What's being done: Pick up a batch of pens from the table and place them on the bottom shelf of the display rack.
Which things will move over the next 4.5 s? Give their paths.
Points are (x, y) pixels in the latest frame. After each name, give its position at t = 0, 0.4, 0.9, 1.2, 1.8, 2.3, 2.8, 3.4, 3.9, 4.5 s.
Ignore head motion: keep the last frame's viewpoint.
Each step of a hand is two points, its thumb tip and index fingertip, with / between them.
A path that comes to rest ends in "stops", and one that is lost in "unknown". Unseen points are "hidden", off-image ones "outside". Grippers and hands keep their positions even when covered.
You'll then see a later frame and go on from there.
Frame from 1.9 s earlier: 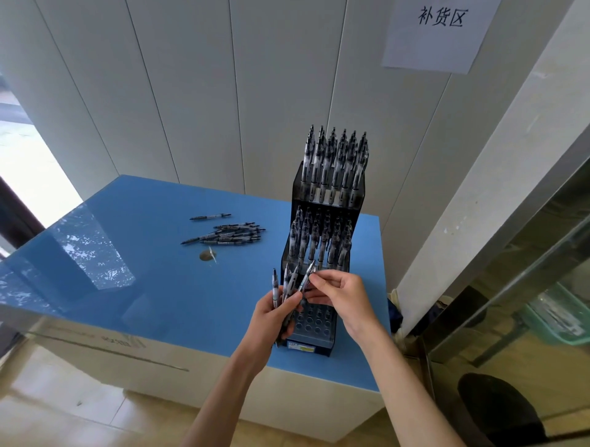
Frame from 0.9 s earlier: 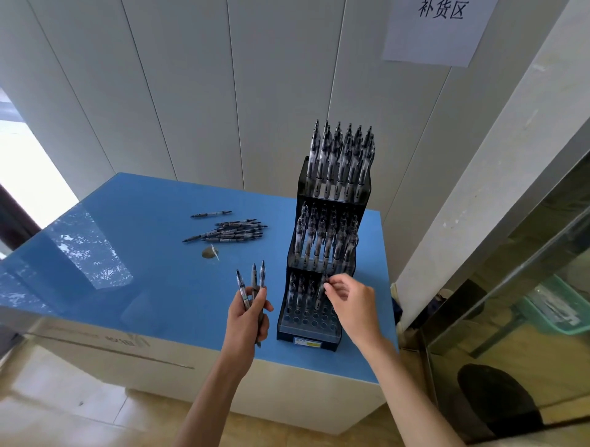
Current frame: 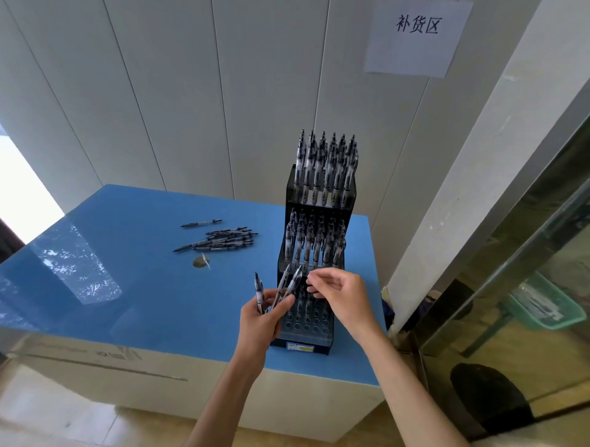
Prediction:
bunch of black gel pens: (275, 295) (280, 295) (246, 294) (242, 292) (252, 297) (263, 286) (267, 286) (257, 285) (254, 285) (267, 280)
left hand: (290, 298)/(287, 299) (295, 295)/(296, 303) (253, 288)/(263, 293) (248, 286)/(260, 286) (260, 293)/(270, 297) (289, 287)/(291, 289) (294, 289)/(289, 284) (259, 290)/(267, 293) (257, 292)/(263, 299) (264, 288)/(269, 291)
right hand: (310, 277)/(308, 276) (311, 282)/(310, 280) (337, 279)/(336, 274) (329, 288)/(330, 281) (321, 301)/(323, 294) (306, 283)/(303, 269) (307, 298)/(302, 289) (330, 301)/(332, 302) (326, 315)/(327, 316) (321, 287)/(322, 278)

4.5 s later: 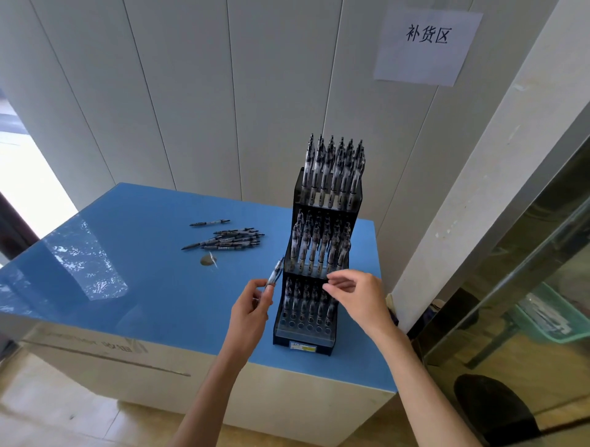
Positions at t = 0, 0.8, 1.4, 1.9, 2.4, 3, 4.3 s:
bunch of black gel pens: (273, 277) (291, 287) (286, 301) hidden hidden hidden hidden
left hand: (270, 286)/(274, 289) (258, 291)/(251, 273) (248, 291)/(239, 273) (233, 290)/(221, 272) (127, 291)/(110, 271) outside (189, 221)/(193, 216)
right hand: (325, 286)/(326, 279) (298, 278)/(297, 276) (289, 298)/(287, 296) (275, 281)/(275, 274) (211, 282)/(211, 264) (125, 267)/(134, 251) (214, 234)/(227, 231)

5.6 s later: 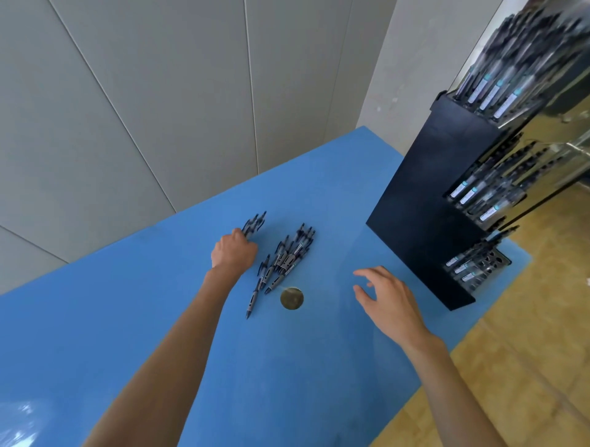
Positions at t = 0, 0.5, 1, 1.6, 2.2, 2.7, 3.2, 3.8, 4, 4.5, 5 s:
bunch of black gel pens: (251, 229) (250, 269) (205, 294) (167, 338) (226, 327) (360, 346) (578, 389) outside outside outside (555, 282)
left hand: (240, 248)/(239, 248) (257, 276)/(238, 281) (204, 301)/(197, 315) (192, 324)/(179, 346) (247, 320)/(241, 339) (384, 349)/(389, 354) outside outside outside outside (570, 273)/(566, 285)
right hand: (357, 285)/(356, 273) (334, 290)/(331, 279) (292, 308)/(290, 299) (255, 334)/(253, 323) (322, 336)/(316, 326) (499, 391)/(489, 374) outside outside outside outside (573, 244)/(567, 245)

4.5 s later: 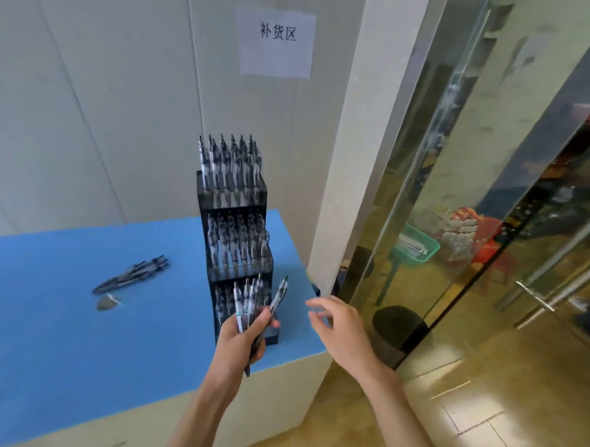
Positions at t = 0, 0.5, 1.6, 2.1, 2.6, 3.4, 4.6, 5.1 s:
bunch of black gel pens: (253, 312) (229, 322) (166, 352) (177, 342) (210, 318) (179, 330) (213, 314) (192, 320)
left hand: (267, 310)/(273, 325) (244, 319)/(250, 334) (179, 341)/(185, 346) (190, 337)/(199, 341) (222, 312)/(228, 322) (189, 331)/(194, 343) (221, 314)/(227, 317) (199, 316)/(210, 317)
right hand: (310, 311)/(304, 301) (259, 297)/(258, 297) (237, 296)/(234, 292) (235, 309)/(233, 306) (233, 288)/(229, 292) (254, 280)/(252, 277) (242, 292)/(239, 294) (260, 276)/(259, 274)

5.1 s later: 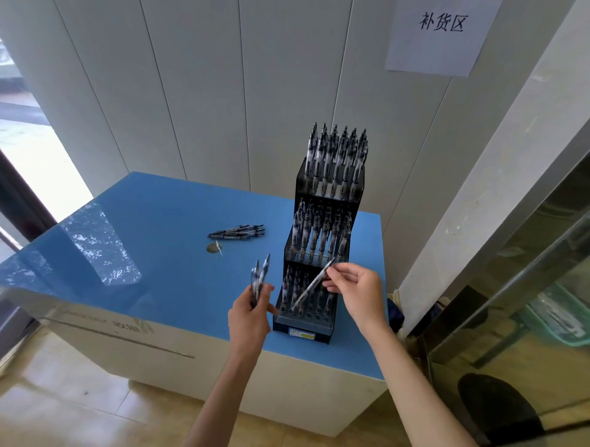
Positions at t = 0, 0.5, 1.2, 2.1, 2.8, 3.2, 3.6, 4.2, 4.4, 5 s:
bunch of black gel pens: (258, 284) (255, 285) (268, 281) (266, 276) (268, 273) (287, 274) (308, 277) (333, 285) (334, 292) (330, 307)
left hand: (265, 284)/(273, 289) (256, 285)/(267, 286) (273, 283)/(279, 287) (270, 278)/(276, 282) (267, 279)/(273, 284) (287, 279)/(289, 284) (306, 280)/(307, 280) (287, 275)/(279, 259) (284, 277)/(276, 262) (277, 286)/(269, 273)
right hand: (330, 271)/(329, 269) (320, 282)/(319, 276) (314, 282)/(316, 276) (339, 271)/(340, 265) (324, 294)/(325, 284) (323, 282)/(326, 276) (323, 274)/(320, 270) (340, 274)/(338, 271) (339, 281)/(338, 278) (334, 299)/(333, 294)

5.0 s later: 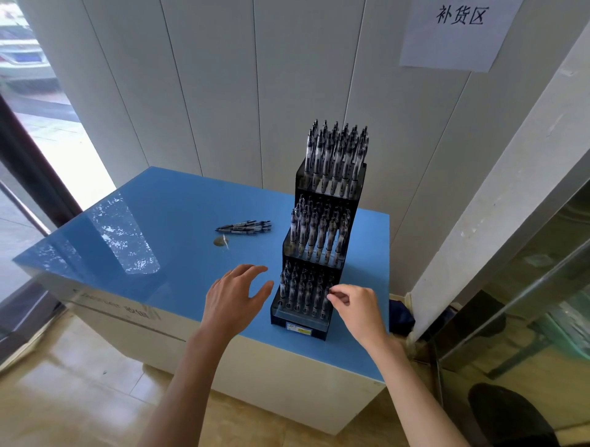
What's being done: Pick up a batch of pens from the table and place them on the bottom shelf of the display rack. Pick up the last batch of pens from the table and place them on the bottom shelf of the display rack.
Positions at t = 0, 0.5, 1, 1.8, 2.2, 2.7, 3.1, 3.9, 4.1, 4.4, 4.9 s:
bunch of black gel pens: (245, 228) (245, 228) (245, 228) (245, 228) (245, 228) (245, 228) (251, 224) (187, 197) (179, 200) (184, 204) (175, 206)
left hand: (271, 279)/(265, 266) (228, 270)/(216, 247) (116, 280)/(112, 256) (54, 212)/(54, 205) (116, 185)/(120, 179) (193, 218)/(201, 209) (242, 234)/(244, 221) (198, 206)/(181, 206) (190, 205)/(177, 205) (190, 208)/(183, 211) (177, 209)/(175, 219)
right hand: (329, 295)/(329, 290) (275, 261)/(278, 249) (194, 271)/(204, 252) (134, 212)/(143, 203) (171, 201)/(182, 196) (210, 229)/(225, 227) (224, 249)/(237, 247) (197, 228)/(205, 228) (188, 233)/(196, 232) (184, 238)/(192, 237) (183, 243)/(192, 241)

